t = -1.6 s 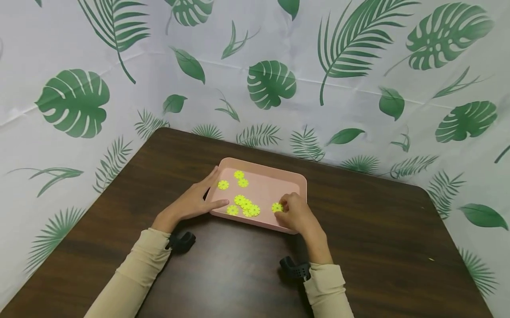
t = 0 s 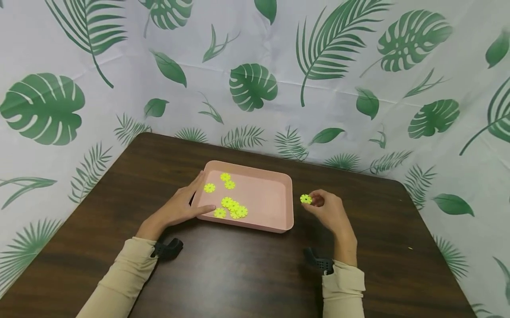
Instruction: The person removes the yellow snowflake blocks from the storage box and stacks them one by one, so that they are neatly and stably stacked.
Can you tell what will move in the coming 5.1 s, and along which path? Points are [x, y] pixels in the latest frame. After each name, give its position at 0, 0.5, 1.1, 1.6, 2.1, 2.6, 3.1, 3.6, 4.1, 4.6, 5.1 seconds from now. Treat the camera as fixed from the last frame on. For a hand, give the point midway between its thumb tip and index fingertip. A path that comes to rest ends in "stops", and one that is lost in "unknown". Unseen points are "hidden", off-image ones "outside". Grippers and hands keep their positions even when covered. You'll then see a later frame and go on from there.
yellow snowflake block: [306, 200] [306, 214] [304, 216] [304, 216] [304, 216] [304, 216] [304, 216] [304, 216] hidden hidden hidden
yellow snowflake block: [241, 211] [241, 211] [241, 211] [241, 211] [243, 209] [243, 210] [285, 191] [310, 213] [306, 213] stops
right hand: [308, 202] [307, 216] [304, 202] [242, 213] [243, 211] [243, 212] [286, 195] [311, 216] [308, 216] [308, 215] [262, 192]

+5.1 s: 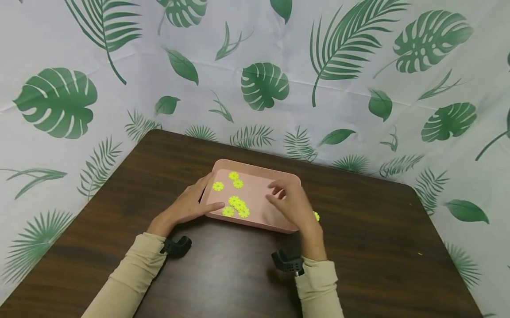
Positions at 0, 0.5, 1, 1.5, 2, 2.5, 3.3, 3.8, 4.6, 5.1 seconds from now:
yellow snowflake block: [240, 205] [241, 205] [244, 204] [310, 194] [315, 214] stops
yellow snowflake block: [244, 212] [244, 212] [244, 212] [244, 212] [244, 212] [244, 212] [244, 212] [245, 209] [277, 193] [321, 203]
right hand: [272, 193] [242, 208] [246, 207] [311, 197] [318, 217] [319, 207] [247, 213] [245, 212] [277, 196] [322, 203]

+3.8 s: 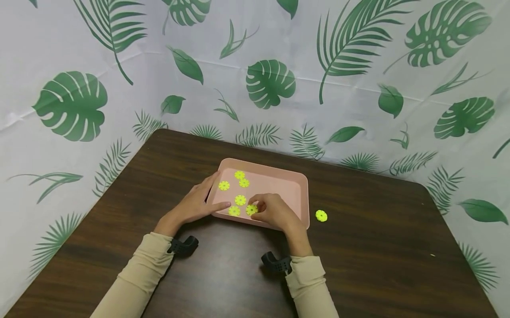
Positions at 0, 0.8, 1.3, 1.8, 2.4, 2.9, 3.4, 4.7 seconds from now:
yellow snowflake block: [251, 209] [283, 193] [328, 203] [319, 230] [315, 242] [315, 243] [320, 240] [321, 214]
right hand: [251, 212] [283, 196] [329, 203] [326, 214] [316, 241] [316, 246] [318, 244] [325, 214]

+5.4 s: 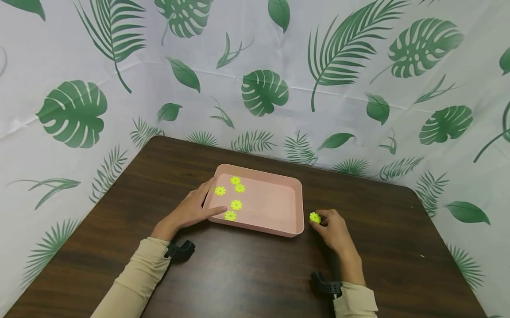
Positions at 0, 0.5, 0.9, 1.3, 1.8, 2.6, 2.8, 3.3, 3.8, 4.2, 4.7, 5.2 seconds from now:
yellow snowflake block: [236, 205] [236, 205] [236, 205] [236, 205] [236, 205] [235, 204] [236, 205] [238, 206] [287, 190] [321, 203] [318, 216] [316, 216]
right hand: [315, 217] [314, 218] [314, 216] [297, 181] [236, 204] [237, 206] [237, 207] [240, 209] [287, 191] [321, 204] [321, 217] [320, 219]

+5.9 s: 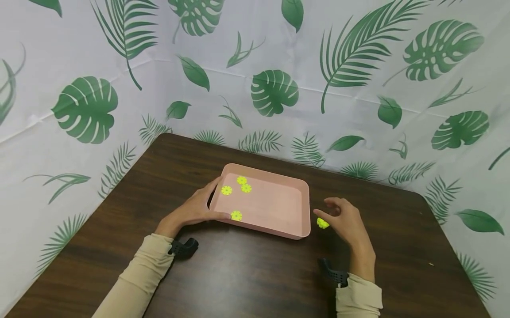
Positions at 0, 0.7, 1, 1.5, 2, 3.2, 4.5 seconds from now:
yellow snowflake block: [246, 188] [246, 188] [246, 188] [245, 188] [245, 191] [254, 189] [326, 217]
right hand: [322, 207] [268, 194] [247, 196] [248, 192] [246, 192] [255, 190] [328, 218]

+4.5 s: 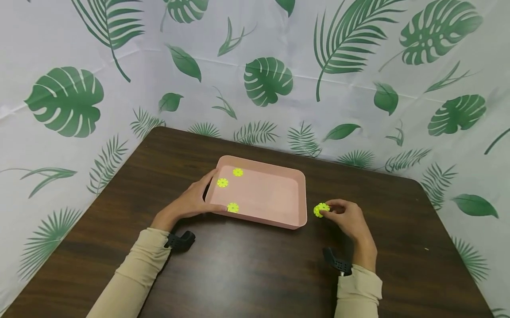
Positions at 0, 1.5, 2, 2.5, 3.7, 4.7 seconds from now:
right hand: [325, 208] [323, 209] [320, 209] [317, 209] [303, 180] [235, 207]

